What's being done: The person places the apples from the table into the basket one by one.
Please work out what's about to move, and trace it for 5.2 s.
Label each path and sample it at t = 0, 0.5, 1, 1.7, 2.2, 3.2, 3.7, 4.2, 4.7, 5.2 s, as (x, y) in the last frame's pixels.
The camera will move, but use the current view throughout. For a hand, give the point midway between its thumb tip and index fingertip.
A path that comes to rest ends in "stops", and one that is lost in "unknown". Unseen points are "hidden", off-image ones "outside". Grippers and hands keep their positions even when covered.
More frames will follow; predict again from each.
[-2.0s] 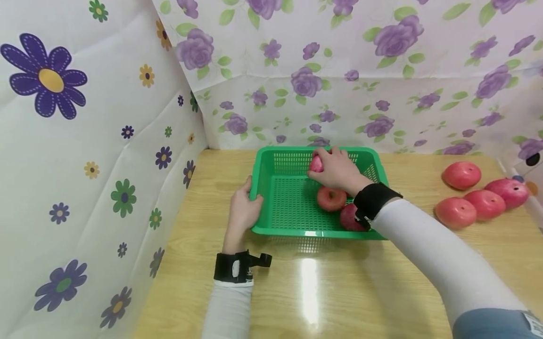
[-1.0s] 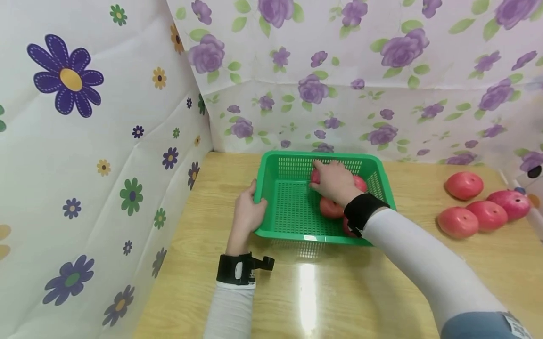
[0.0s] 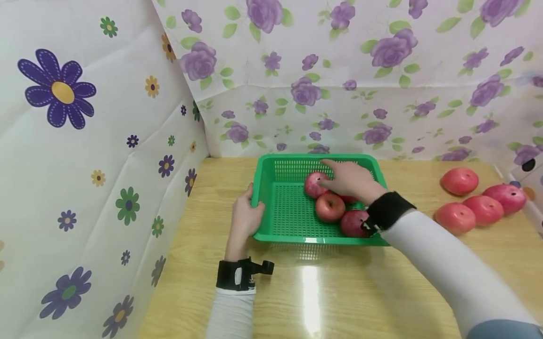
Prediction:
red apple: (455, 218) (455, 218) (455, 218) (449, 218) (447, 215) (338, 213) (319, 220) (310, 220) (307, 223) (305, 224)
right hand: (316, 170) (418, 169) (437, 201) (431, 213) (426, 210) (321, 210) (302, 215) (293, 218) stops

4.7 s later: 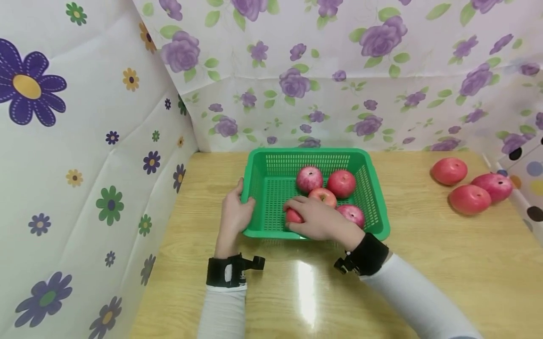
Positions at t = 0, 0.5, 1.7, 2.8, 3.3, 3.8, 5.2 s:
right hand: (282, 215) (281, 216) (279, 216) (289, 214) (325, 210) (360, 204) (453, 189)

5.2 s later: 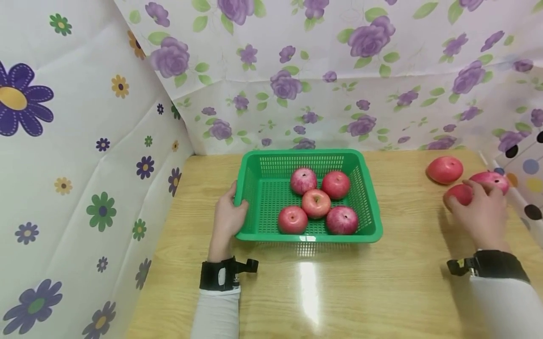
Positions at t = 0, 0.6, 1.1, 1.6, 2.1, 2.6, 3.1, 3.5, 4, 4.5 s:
red apple: (461, 197) (460, 196) (461, 196) (458, 196) (458, 197) (458, 197) (448, 183) (439, 170) (394, 151) (336, 172)

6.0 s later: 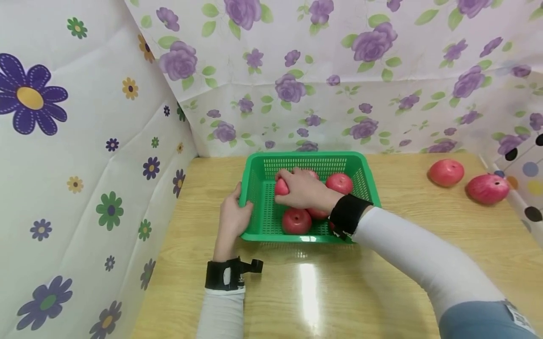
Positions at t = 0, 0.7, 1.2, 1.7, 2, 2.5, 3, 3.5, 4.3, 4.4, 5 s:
red apple: (284, 187) (282, 193) (280, 197) (280, 198) (280, 199) (280, 199) (285, 199) stops
right hand: (273, 188) (270, 194) (270, 197) (270, 199) (271, 200) (271, 198) (271, 196) (306, 184) (381, 183) (388, 184) (458, 171)

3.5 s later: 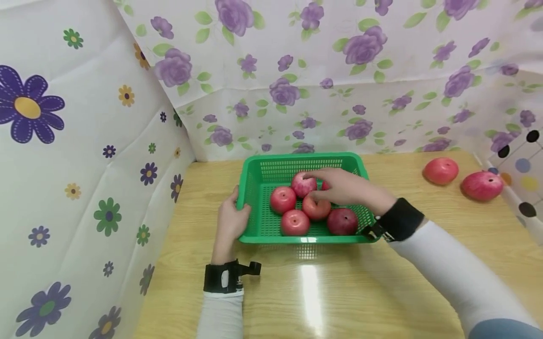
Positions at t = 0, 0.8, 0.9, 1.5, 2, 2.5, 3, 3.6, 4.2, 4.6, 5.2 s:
dark pink streaked apple: (481, 186) (481, 186) (481, 186) (481, 186) (477, 186) (476, 191) (486, 176) (364, 159) (305, 173) (272, 175) (268, 172)
right hand: (301, 185) (376, 183) (382, 183) (452, 170) (460, 181) (459, 190) (467, 167) (351, 158) (292, 176) (263, 180) (260, 177)

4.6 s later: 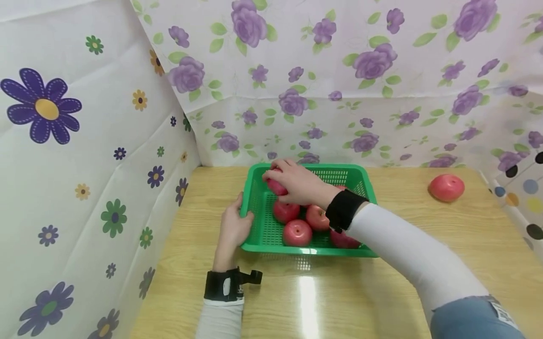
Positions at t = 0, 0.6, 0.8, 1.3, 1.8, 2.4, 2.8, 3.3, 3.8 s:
dark pink streaked apple: (277, 183) (273, 180) (272, 180) (270, 182) (268, 184) (267, 188) (268, 191) stops

